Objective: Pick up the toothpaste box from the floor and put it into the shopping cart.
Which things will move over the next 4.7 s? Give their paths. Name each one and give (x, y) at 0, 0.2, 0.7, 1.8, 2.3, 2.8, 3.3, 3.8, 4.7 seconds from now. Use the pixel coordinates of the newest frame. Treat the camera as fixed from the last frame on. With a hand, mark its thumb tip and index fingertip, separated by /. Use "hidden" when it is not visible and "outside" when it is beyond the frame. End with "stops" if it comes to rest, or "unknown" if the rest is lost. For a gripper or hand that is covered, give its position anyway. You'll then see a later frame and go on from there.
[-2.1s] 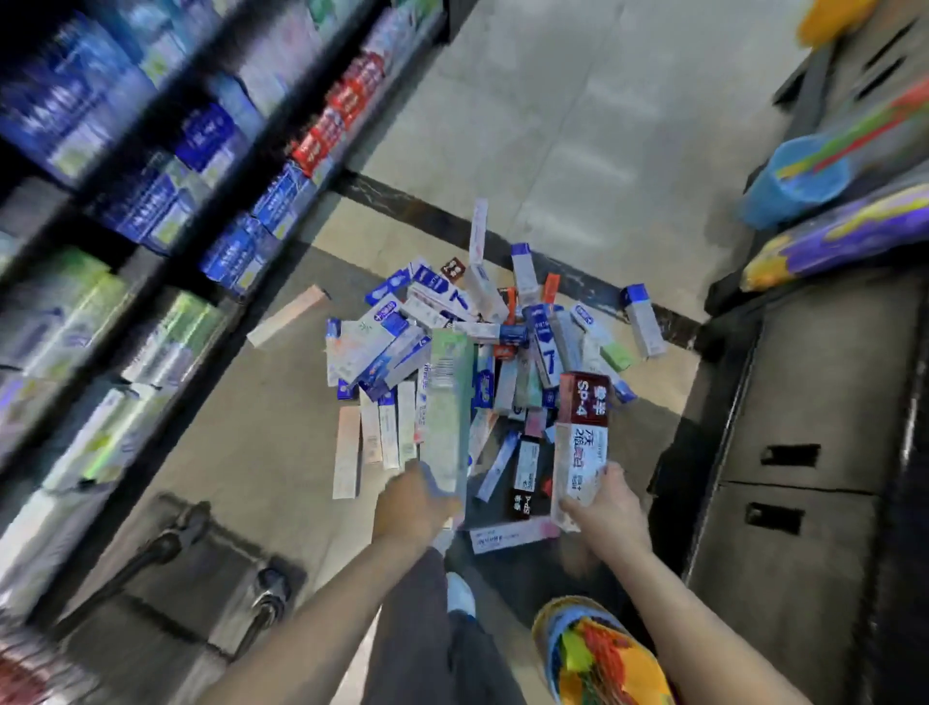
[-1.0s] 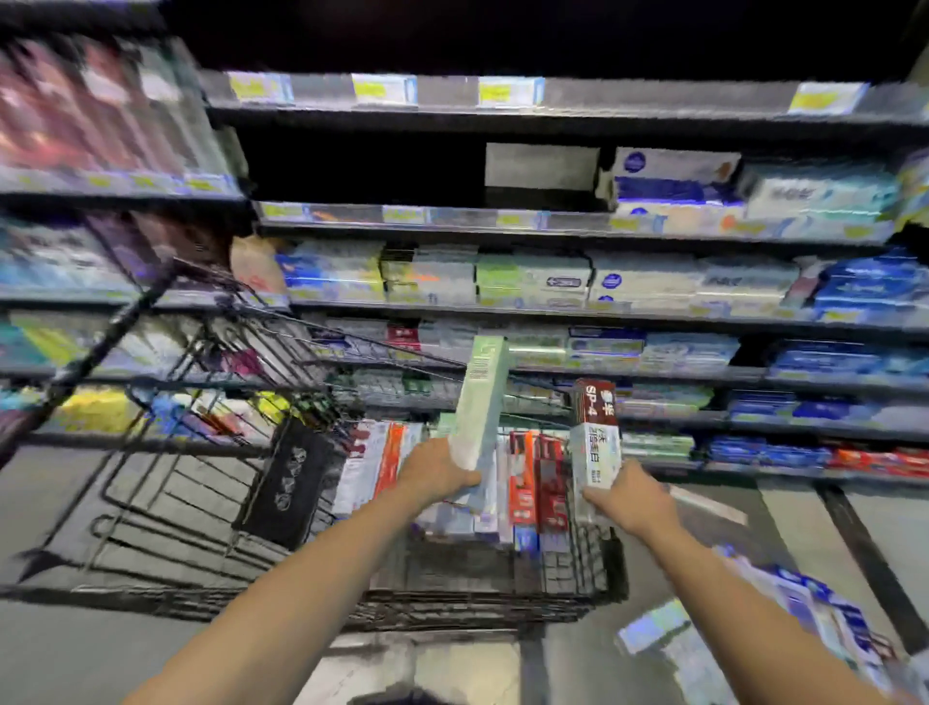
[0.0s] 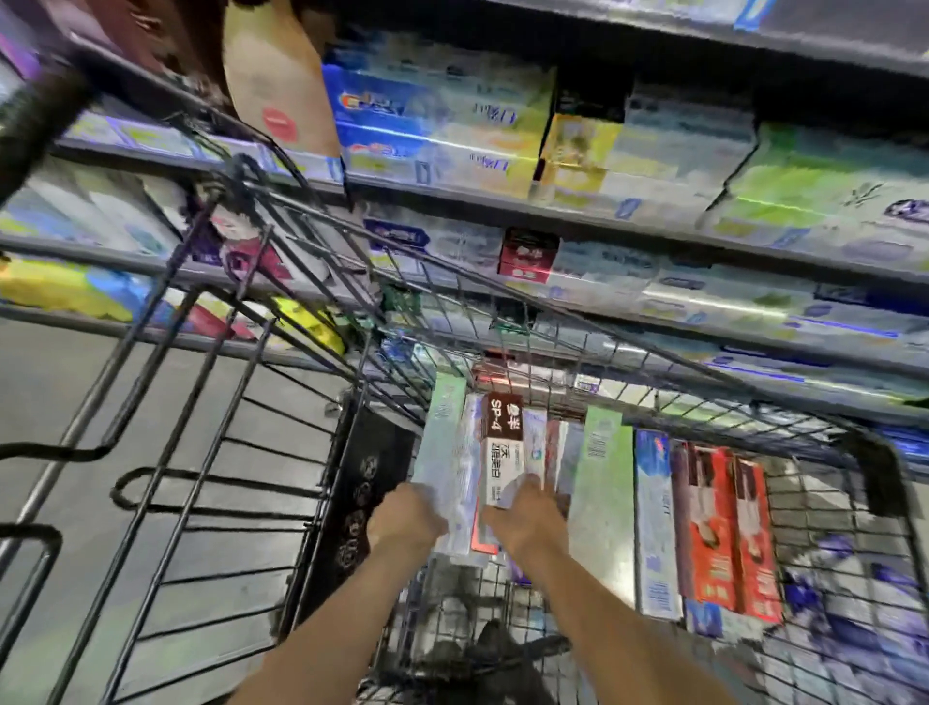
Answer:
maroon and white SP-4 toothpaste box: (502, 458) (496, 458) (471, 463) stops
left hand: (435, 524)/(423, 513) (435, 522)/(412, 510) (525, 489)/(505, 403) outside outside outside outside outside outside
right hand: (490, 503)/(531, 471) (485, 500)/(529, 468) (606, 521)/(630, 454) outside outside outside outside outside outside

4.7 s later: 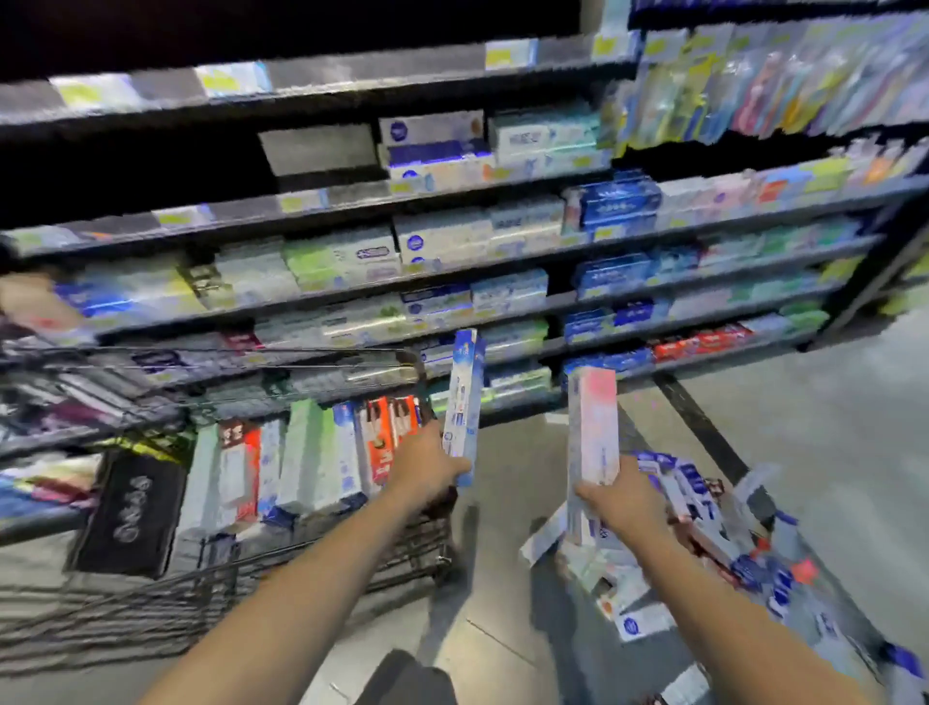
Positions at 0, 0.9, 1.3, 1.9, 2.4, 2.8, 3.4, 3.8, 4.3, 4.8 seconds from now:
slim light blue toothpaste box: (463, 404) (179, 445) (241, 444) (244, 463) stops
pink and white toothpaste box: (592, 448) (245, 436) (267, 445) (267, 465) stops
left hand: (468, 463)/(455, 442) (171, 479)/(168, 484) (245, 464)/(232, 468) (219, 473)/(218, 477) (254, 391)/(264, 352) (463, 428)/(474, 389) (649, 512)/(644, 478) (642, 473)/(636, 452) (612, 484)/(611, 467) (596, 492)/(602, 475)
right hand: (571, 489)/(598, 479) (224, 453)/(255, 444) (245, 464)/(273, 451) (258, 448)/(280, 443) (336, 405)/(354, 366) (594, 544)/(633, 497) (782, 659)/(827, 642) (730, 565)/(760, 557) (712, 558)/(731, 549) (737, 584)/(746, 572)

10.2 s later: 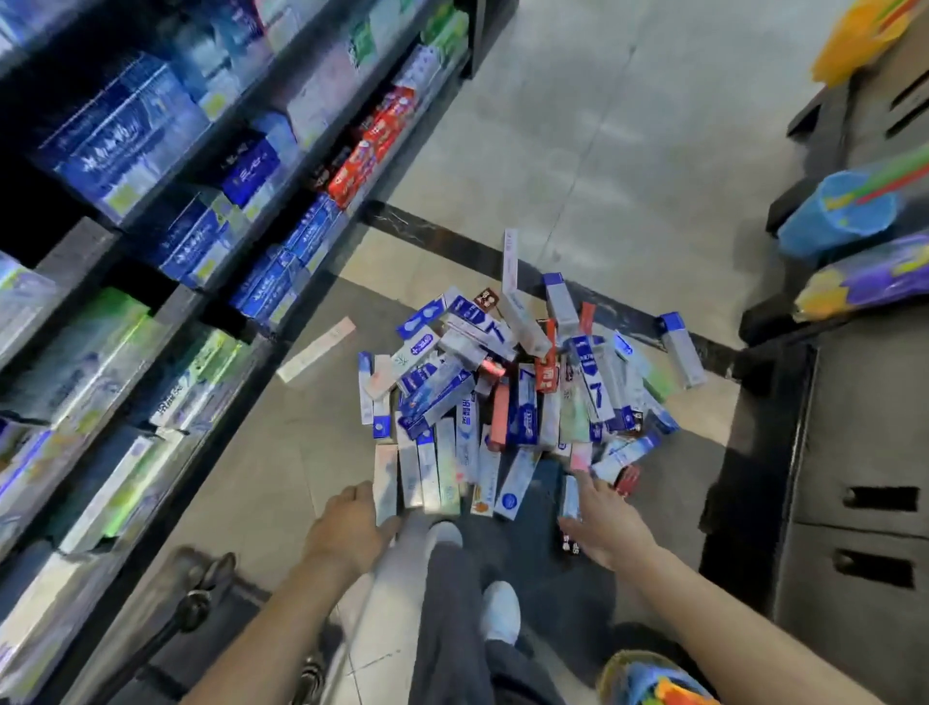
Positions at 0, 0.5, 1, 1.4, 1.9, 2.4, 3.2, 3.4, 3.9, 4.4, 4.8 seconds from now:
blue Crest toothpaste box: (431, 388) (431, 388) (438, 389) (444, 389) outside hidden outside outside outside outside outside
red toothpaste box: (499, 414) (499, 414) (508, 415) (550, 407) (516, 485) outside outside outside outside outside outside
left hand: (396, 513)/(367, 484) (418, 422)/(401, 415) (429, 410)/(411, 413) (446, 428)/(427, 453) outside outside outside outside outside outside outside
right hand: (559, 511)/(576, 463) (492, 443)/(512, 434) (501, 434)/(516, 435) (542, 441)/(563, 438) (527, 588)/(543, 523) outside outside outside outside outside outside/(470, 640)

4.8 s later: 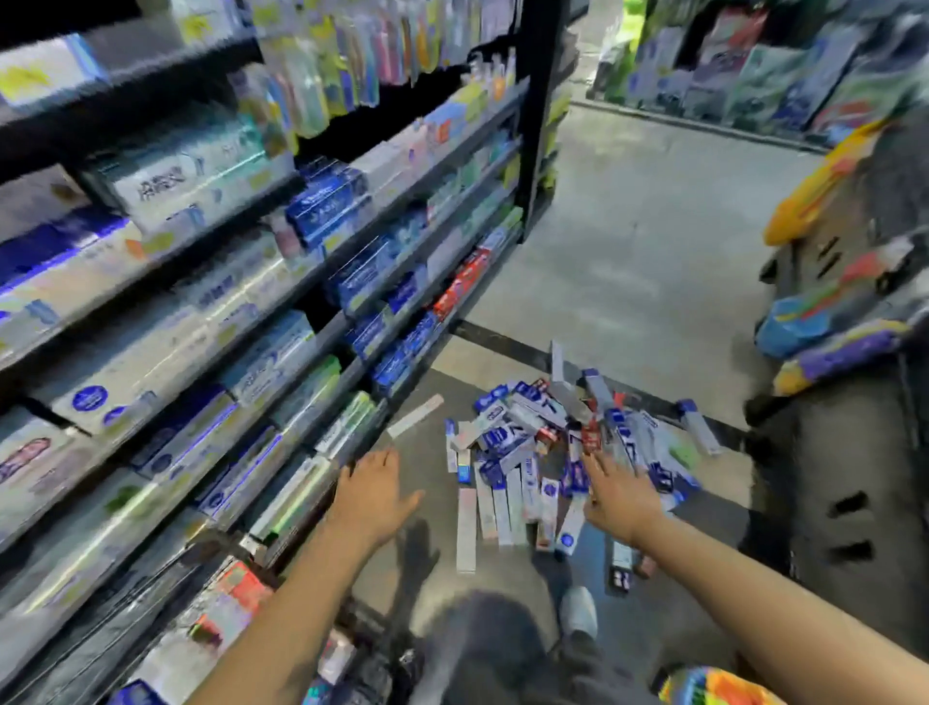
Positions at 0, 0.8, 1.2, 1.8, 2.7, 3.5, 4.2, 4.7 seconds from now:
white and lilac Lengsuanling toothpaste box: (530, 488) (530, 488) (530, 488) (530, 486) (553, 424) (369, 555) outside outside
white and orange toothpaste box: (572, 523) (572, 523) (572, 523) (573, 525) (626, 424) (453, 445) outside outside
left hand: (423, 487)/(394, 443) (539, 499)/(517, 490) (539, 513)/(524, 506) (541, 508)/(520, 502) (574, 448)/(541, 456) (431, 594)/(371, 633) outside outside
right hand: (579, 501)/(581, 447) (632, 511)/(640, 497) (591, 529)/(603, 526) (558, 532)/(579, 535) (626, 448)/(645, 439) (478, 477)/(482, 449) outside outside

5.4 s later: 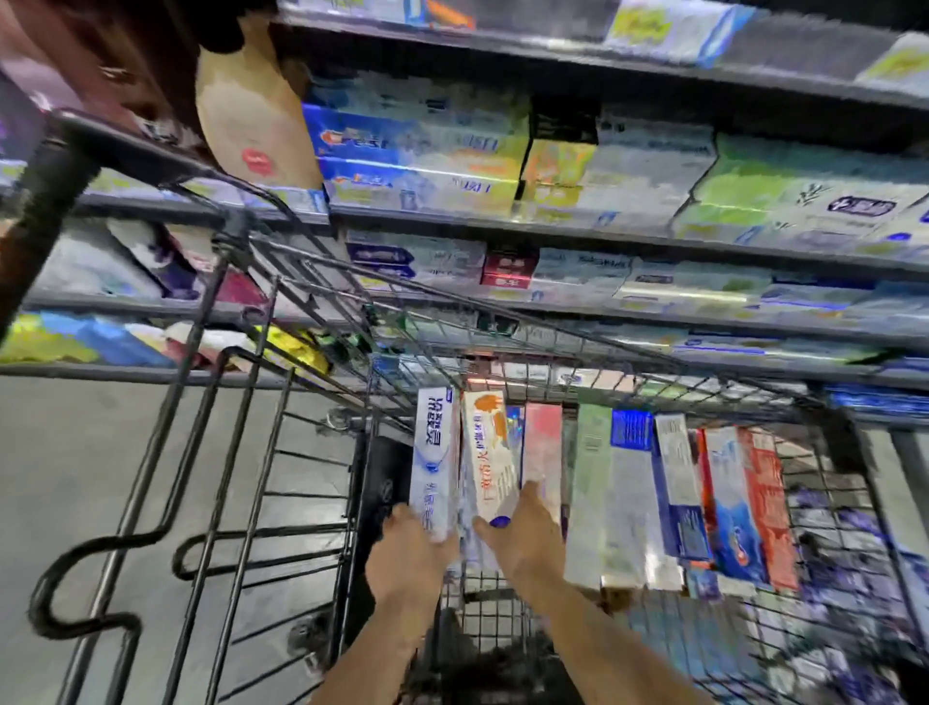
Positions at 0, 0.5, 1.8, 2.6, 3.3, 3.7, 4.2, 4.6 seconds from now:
iridescent peach toothpaste box: (731, 572) (731, 572) (731, 572) (731, 572) (743, 563) (888, 528) outside outside
dark blue and silver toothpaste box: (839, 593) (839, 593) (839, 593) (839, 593) (837, 597) outside outside outside
left hand: (460, 525)/(415, 522) (443, 509)/(422, 477) outside (844, 586)/(829, 545) (735, 591)/(721, 552) (902, 572)/(864, 526) outside outside
right hand: (475, 513)/(527, 478) (524, 510)/(537, 476) outside (900, 609)/(908, 627) (819, 587)/(823, 599) outside outside outside

